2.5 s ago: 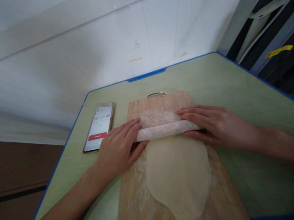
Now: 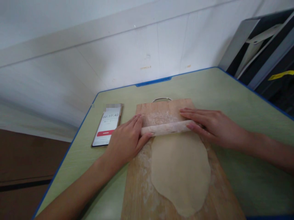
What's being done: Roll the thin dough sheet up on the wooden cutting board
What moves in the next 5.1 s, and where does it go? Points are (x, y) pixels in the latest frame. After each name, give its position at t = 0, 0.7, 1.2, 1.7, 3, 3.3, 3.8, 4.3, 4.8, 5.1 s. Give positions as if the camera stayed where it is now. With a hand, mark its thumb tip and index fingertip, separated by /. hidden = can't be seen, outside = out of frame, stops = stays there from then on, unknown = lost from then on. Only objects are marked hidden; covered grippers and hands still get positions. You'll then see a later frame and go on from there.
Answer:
left hand: (152, 133)/(145, 119) (152, 135)/(144, 121) (151, 134)/(144, 120) (153, 134)/(145, 121) (151, 135)/(145, 124) (150, 136)/(145, 125) (149, 137)/(146, 123) (153, 136)/(148, 120) (154, 138)/(148, 123) (150, 126)/(146, 117)
right hand: (188, 126)/(180, 118) (188, 127)/(180, 118) (187, 125)/(179, 117) (187, 125)/(180, 118) (188, 127)/(181, 121) (189, 127)/(182, 123) (189, 127)/(180, 122) (187, 129)/(178, 120) (187, 131)/(179, 121) (186, 120)/(177, 116)

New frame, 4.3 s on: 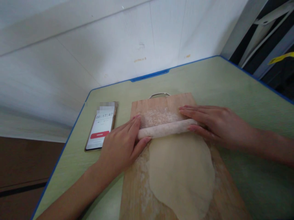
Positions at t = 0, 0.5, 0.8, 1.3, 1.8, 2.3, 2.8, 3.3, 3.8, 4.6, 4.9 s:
floured wooden rolling pin: (166, 129) (167, 131) (164, 125) stops
left hand: (150, 138)/(144, 119) (152, 139)/(145, 122) (147, 127)/(142, 116) (146, 125)/(141, 116) (146, 127)/(141, 118) (149, 129)/(141, 118) (150, 129)/(141, 121) (150, 131)/(142, 121) (150, 133)/(141, 120) (150, 135)/(142, 120) (149, 135)/(141, 120)
right hand: (188, 128)/(178, 118) (188, 130)/(179, 118) (187, 117)/(177, 113) (188, 114)/(177, 112) (188, 115)/(177, 111) (187, 115)/(177, 112) (186, 115)/(177, 110) (187, 117)/(177, 112) (187, 119)/(177, 113) (188, 121)/(178, 115) (188, 122)/(178, 117)

